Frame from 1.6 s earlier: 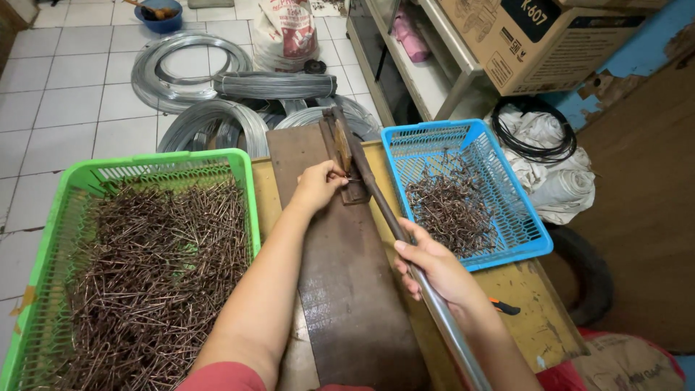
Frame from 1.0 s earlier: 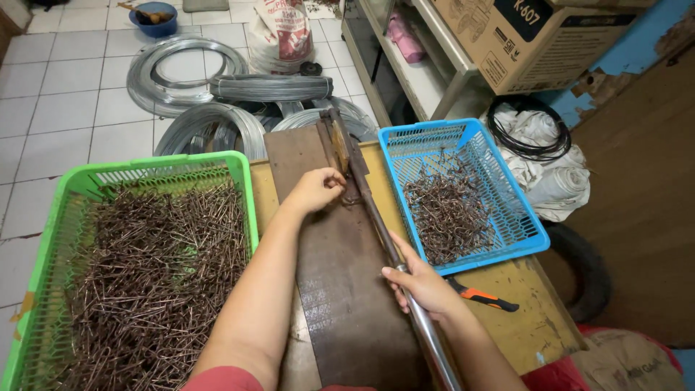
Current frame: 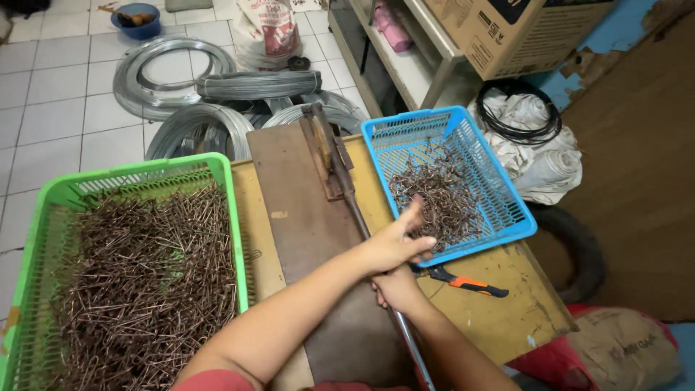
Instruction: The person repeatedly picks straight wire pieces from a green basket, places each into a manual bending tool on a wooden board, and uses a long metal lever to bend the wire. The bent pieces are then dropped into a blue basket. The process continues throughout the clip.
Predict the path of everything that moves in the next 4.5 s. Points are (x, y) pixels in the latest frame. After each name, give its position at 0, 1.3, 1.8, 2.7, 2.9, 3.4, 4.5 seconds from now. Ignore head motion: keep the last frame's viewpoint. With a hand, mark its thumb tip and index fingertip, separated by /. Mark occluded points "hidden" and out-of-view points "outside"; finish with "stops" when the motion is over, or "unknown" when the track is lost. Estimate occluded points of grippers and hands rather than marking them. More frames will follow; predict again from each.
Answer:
short copper-colored wire piece: hidden hidden hidden hidden hidden (267, 216) (303, 165)
left hand: (434, 243)/(419, 199) (235, 249)/(216, 238) (206, 249)/(203, 239) (180, 210)/(187, 207) (193, 211)/(173, 194) (268, 220)/(271, 207) (302, 156)/(299, 153)
right hand: (369, 270)/(373, 286) (365, 270)/(373, 238) stops

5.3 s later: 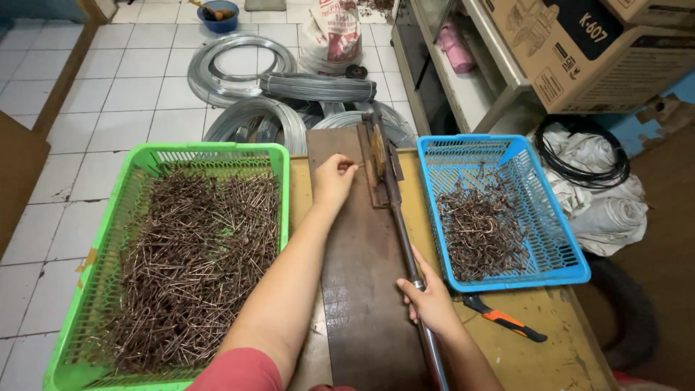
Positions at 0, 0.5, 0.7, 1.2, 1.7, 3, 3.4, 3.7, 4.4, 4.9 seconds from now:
long metal bending lever: (415, 276) (430, 263) (431, 262) (430, 264) (426, 267) (434, 257) (433, 262) (432, 262) (427, 275) (425, 275)
short copper-colored wire piece: (351, 166) (352, 169) (355, 168) (362, 173) (368, 171) (373, 176) stops
left hand: (355, 166)/(353, 163) (349, 163)/(349, 165) (349, 165)/(348, 166) (352, 170)/(350, 169) (366, 168)/(358, 170) (369, 168)/(366, 168) (368, 172)/(369, 167) (371, 169)/(370, 174) stops
right hand: (399, 281)/(412, 243) (416, 266)/(421, 226) (417, 265)/(422, 225) (415, 267)/(420, 226) (410, 270)/(417, 228) (419, 264)/(428, 220) (417, 268)/(430, 224) (418, 268)/(429, 223) (411, 277)/(421, 239) (410, 276)/(420, 239)

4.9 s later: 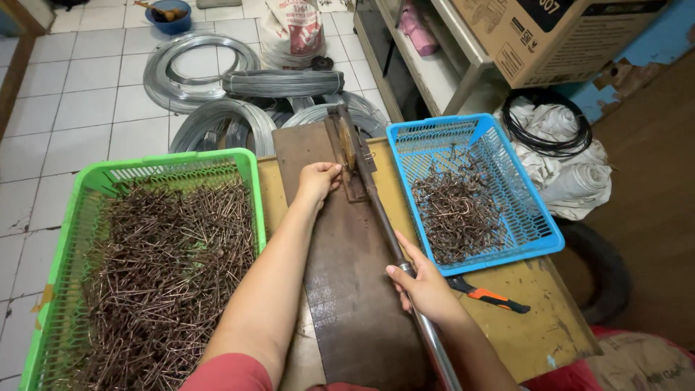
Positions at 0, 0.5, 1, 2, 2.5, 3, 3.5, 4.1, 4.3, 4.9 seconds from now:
left hand: (340, 166)/(341, 168) (341, 163)/(336, 161) (439, 218)/(436, 191) (435, 224)/(435, 198) (436, 226)/(436, 195) (435, 226)/(434, 196) (353, 176)/(337, 171) (334, 170)/(336, 165) stops
right hand: (389, 268)/(396, 230) (387, 271)/(394, 231) (384, 271)/(393, 240) (391, 277)/(389, 263) (391, 276)/(388, 258) (389, 275)/(387, 265) (386, 276)/(386, 270) stops

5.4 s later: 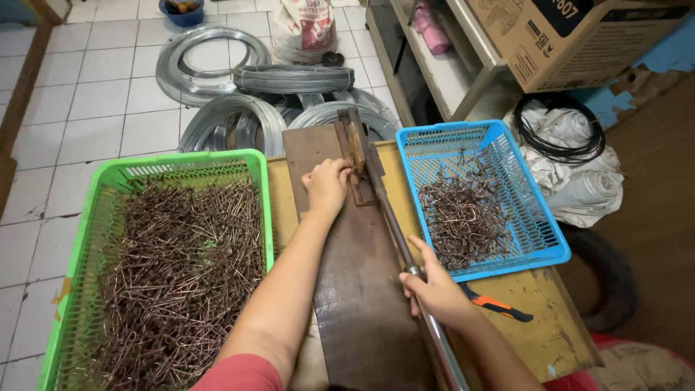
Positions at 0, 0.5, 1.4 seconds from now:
long metal bending lever: (412, 268) (419, 244) (409, 271)
short copper-colored wire piece: (355, 169) (354, 176) (366, 193)
left hand: (346, 169)/(352, 168) (348, 177)/(350, 175) (358, 195)/(361, 189)
right hand: (402, 276)/(408, 235) (407, 250)/(412, 209) (397, 280)/(403, 249)

